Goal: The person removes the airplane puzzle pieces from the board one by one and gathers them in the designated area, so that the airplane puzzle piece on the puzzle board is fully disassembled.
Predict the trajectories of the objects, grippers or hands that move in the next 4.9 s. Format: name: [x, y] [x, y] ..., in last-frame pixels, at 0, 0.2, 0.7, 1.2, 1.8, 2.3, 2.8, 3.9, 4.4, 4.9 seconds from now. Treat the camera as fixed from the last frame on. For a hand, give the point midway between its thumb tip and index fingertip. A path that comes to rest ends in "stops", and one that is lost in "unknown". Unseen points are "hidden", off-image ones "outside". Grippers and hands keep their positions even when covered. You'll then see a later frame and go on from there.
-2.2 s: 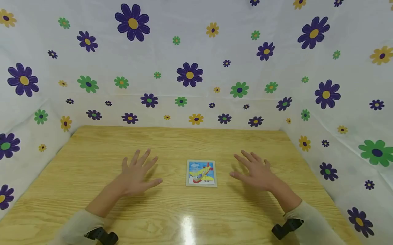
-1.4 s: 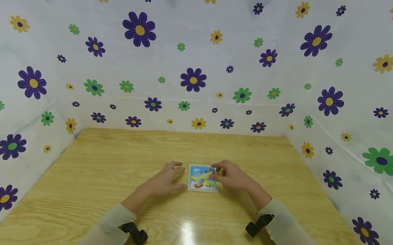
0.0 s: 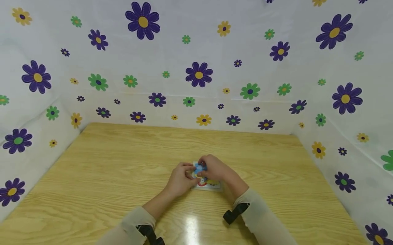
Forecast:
blue sky puzzle piece with cloud: [200, 167] [200, 167] [202, 167] [222, 163] [227, 165] [227, 164] hidden hidden hidden [227, 165]
blue sky edge puzzle piece: [208, 168] [208, 168] [208, 168] [208, 168] [208, 168] [208, 168] [208, 168] [207, 167] [214, 165] [230, 162]
right hand: [199, 168] [199, 167] [203, 164] [223, 161] [229, 163] [226, 162] [208, 165] [208, 163] [217, 161] [232, 157]

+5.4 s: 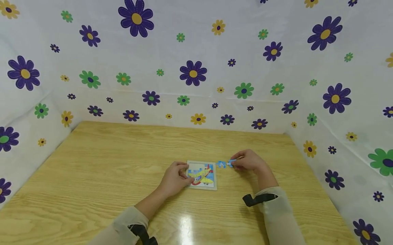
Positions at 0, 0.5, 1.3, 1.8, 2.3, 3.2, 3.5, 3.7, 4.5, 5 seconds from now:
red airplane tail puzzle piece: [209, 167] [209, 167] [209, 167] [208, 168] [210, 166] [228, 164] [235, 164] [239, 163] [246, 165] [246, 166]
right hand: [231, 161] [231, 161] [210, 164] [206, 169] [208, 164] [229, 161] [235, 160] [239, 160] [246, 162] [245, 161]

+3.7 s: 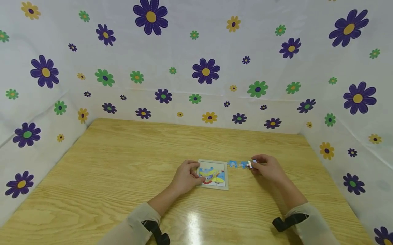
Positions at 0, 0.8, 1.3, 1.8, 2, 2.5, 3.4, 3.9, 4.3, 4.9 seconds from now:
red airplane tail puzzle piece: [251, 163] [259, 165] stops
blue and yellow wing puzzle piece: [204, 172] [204, 172] [204, 172] [204, 172] [204, 172] [204, 172] [204, 173] [211, 171] [222, 170] [232, 174]
right hand: [251, 160] [258, 162] [257, 161] [242, 160] [236, 161] [216, 166] [208, 168] [214, 165] [224, 166] [233, 169]

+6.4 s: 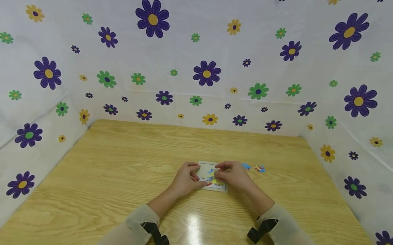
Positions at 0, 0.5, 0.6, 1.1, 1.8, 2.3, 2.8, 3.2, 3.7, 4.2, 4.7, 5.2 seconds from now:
yellow fuselage puzzle piece: [212, 175] [212, 175] [212, 175] [212, 174] [212, 173] [213, 174] [214, 174] [222, 173] [234, 170] [244, 173] [247, 175] [247, 175]
right hand: [216, 169] [213, 171] [212, 171] [213, 169] [212, 168] [210, 171] [214, 169] [224, 167] [237, 166] [246, 169] stops

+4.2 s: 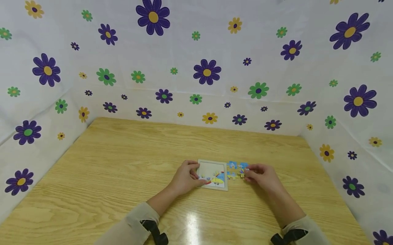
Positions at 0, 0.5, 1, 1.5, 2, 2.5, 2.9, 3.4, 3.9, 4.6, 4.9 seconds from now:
blue puzzle piece with yellow and red marks: [220, 176] [220, 176] [220, 176] [220, 176] [220, 176] [220, 175] [221, 175] [230, 173] [246, 173] [261, 177] [261, 177]
right hand: [245, 168] [246, 170] [245, 171] [244, 168] [224, 170] [223, 172] [225, 171] [232, 171] [246, 169] [261, 175] [261, 177]

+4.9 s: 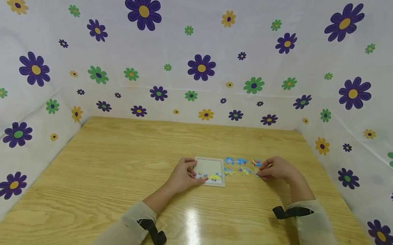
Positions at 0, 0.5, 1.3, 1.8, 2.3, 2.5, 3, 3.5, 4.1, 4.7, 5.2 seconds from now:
red airplane nose puzzle piece: [201, 176] [201, 176] [201, 176] [201, 176] [200, 176] [200, 176] [205, 177] [212, 177] [229, 180] stops
right hand: [258, 171] [247, 167] [221, 173] [208, 173] [201, 173] [201, 173] [208, 172] [216, 171] [229, 175] [231, 178] [228, 174]

